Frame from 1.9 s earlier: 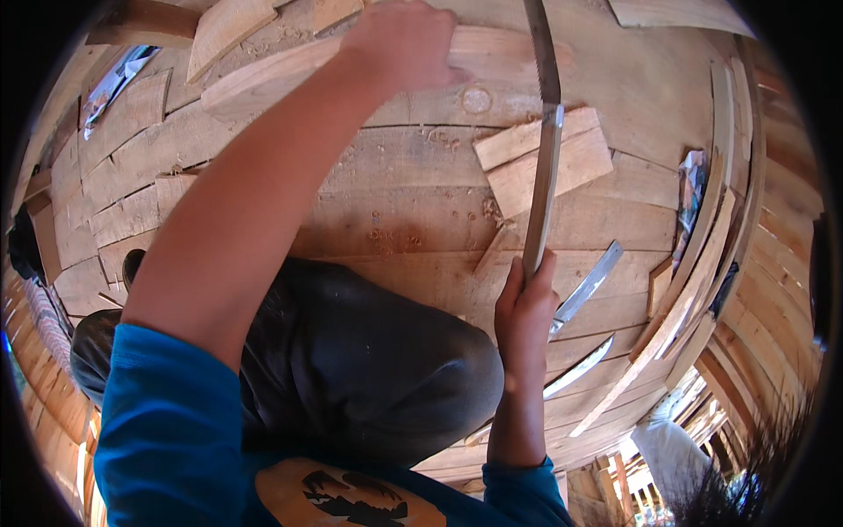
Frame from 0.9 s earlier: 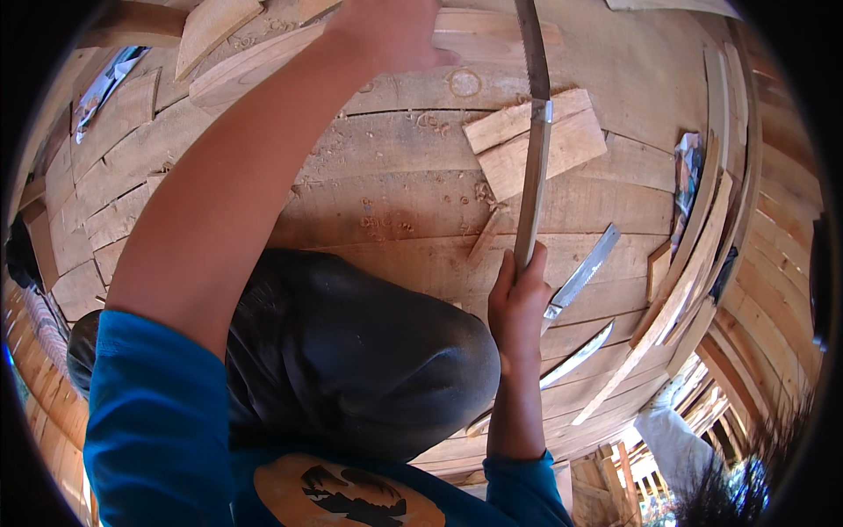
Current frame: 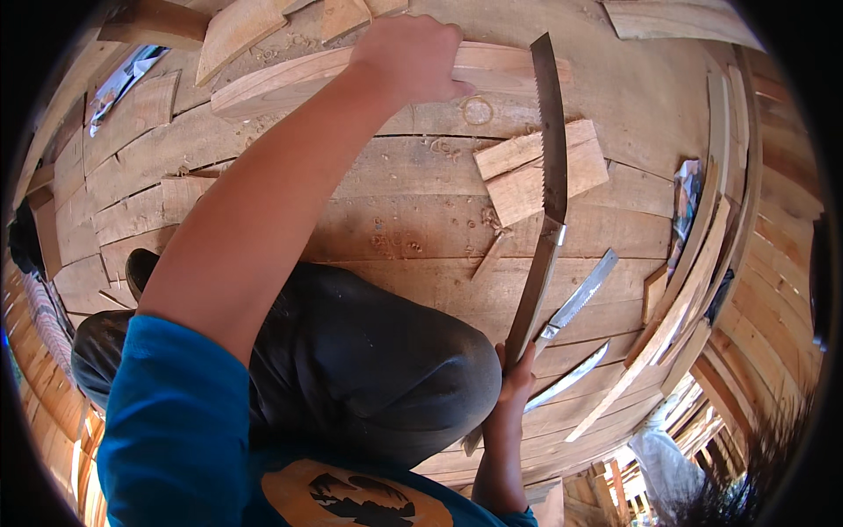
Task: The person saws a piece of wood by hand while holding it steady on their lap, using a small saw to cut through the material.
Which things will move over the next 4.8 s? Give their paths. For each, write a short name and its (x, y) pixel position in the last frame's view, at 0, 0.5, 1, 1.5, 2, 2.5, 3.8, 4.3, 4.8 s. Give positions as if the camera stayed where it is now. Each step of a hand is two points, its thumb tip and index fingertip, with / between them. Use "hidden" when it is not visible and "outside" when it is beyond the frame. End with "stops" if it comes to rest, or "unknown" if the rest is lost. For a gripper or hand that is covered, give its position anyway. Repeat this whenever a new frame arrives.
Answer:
long-handled hand saw with dark blade: (551, 240) (549, 209) (553, 177) (545, 172) (530, 193) (545, 199) (555, 217) (552, 188) (540, 184)
left hand: (461, 77)/(428, 38) (461, 99)/(439, 62) (464, 88)/(435, 54) (469, 88)/(439, 44) (469, 94)/(440, 48) (475, 88)/(442, 45) (472, 87)/(445, 47) (469, 99)/(445, 56) (477, 95)/(453, 45)
right hand: (502, 333)/(514, 320) (501, 316)/(516, 306) (508, 293)/(523, 281) (504, 294)/(521, 281) (496, 269)/(497, 273) (554, 203)/(527, 246) (558, 213)/(532, 255) (557, 194)/(530, 238) (544, 182)/(519, 228)

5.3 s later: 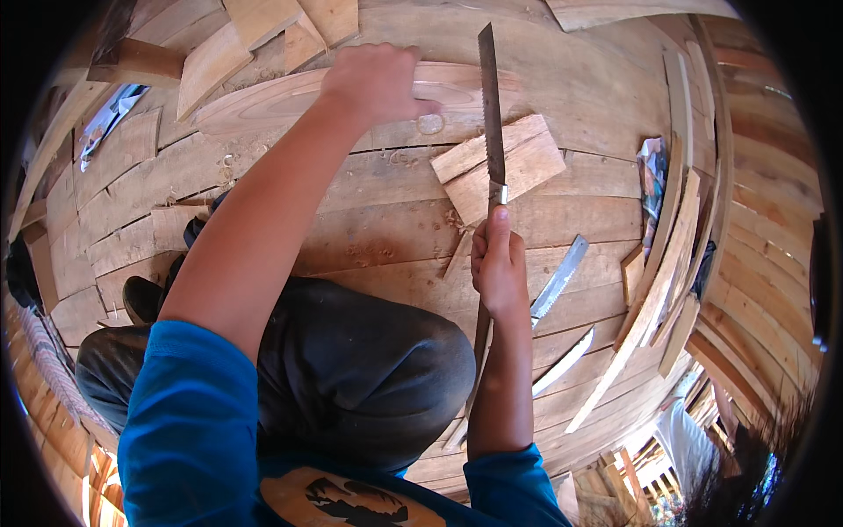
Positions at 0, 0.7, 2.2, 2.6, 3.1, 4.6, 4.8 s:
long curved wooden piece: (356, 94) (356, 91) (359, 92) (357, 86) (355, 86) (130, 22) (105, 65)
long-handled hand saw with dark blade: (498, 206) (497, 207) (497, 189) (494, 171) (492, 178) (549, 208) (543, 219)
left hand: (436, 111)/(401, 70) (437, 110)/(397, 73) (435, 116)/(402, 80) (436, 111)/(402, 71) (436, 111)/(400, 74) (97, 179)/(81, 159) (94, 204)/(82, 190)
right hand: (502, 205)/(483, 250) (504, 207)/(486, 256) (500, 187)/(484, 233) (498, 166)/(481, 214) (495, 173)/(476, 218) (554, 175)/(548, 178) (506, 192)/(523, 199)

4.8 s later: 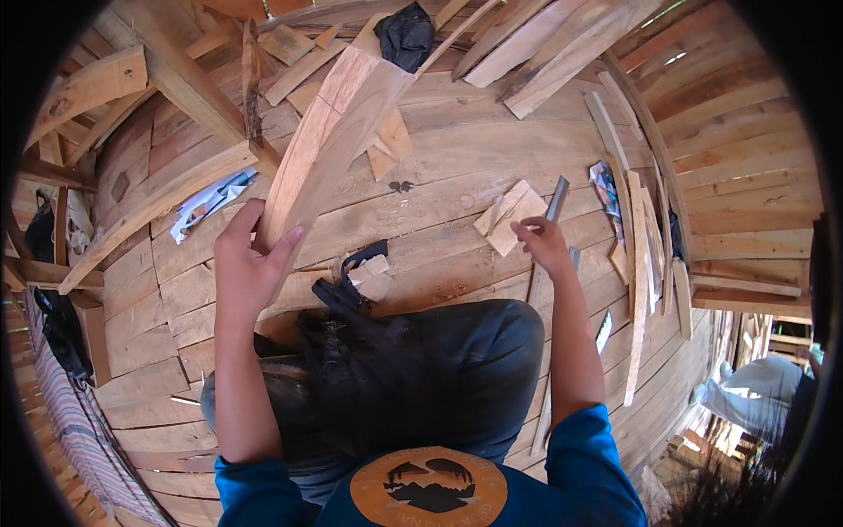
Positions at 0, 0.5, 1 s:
long curved wooden piece: (323, 142) (404, 225) (355, 222)
long-handled hand saw with dark blade: (543, 244) (543, 244) (601, 258)
left hand: (303, 229)/(281, 220) (366, 269)/(348, 243) (343, 257)/(327, 229)
right hand: (519, 228)/(528, 232) (536, 318)/(542, 319) (585, 353)/(579, 349)

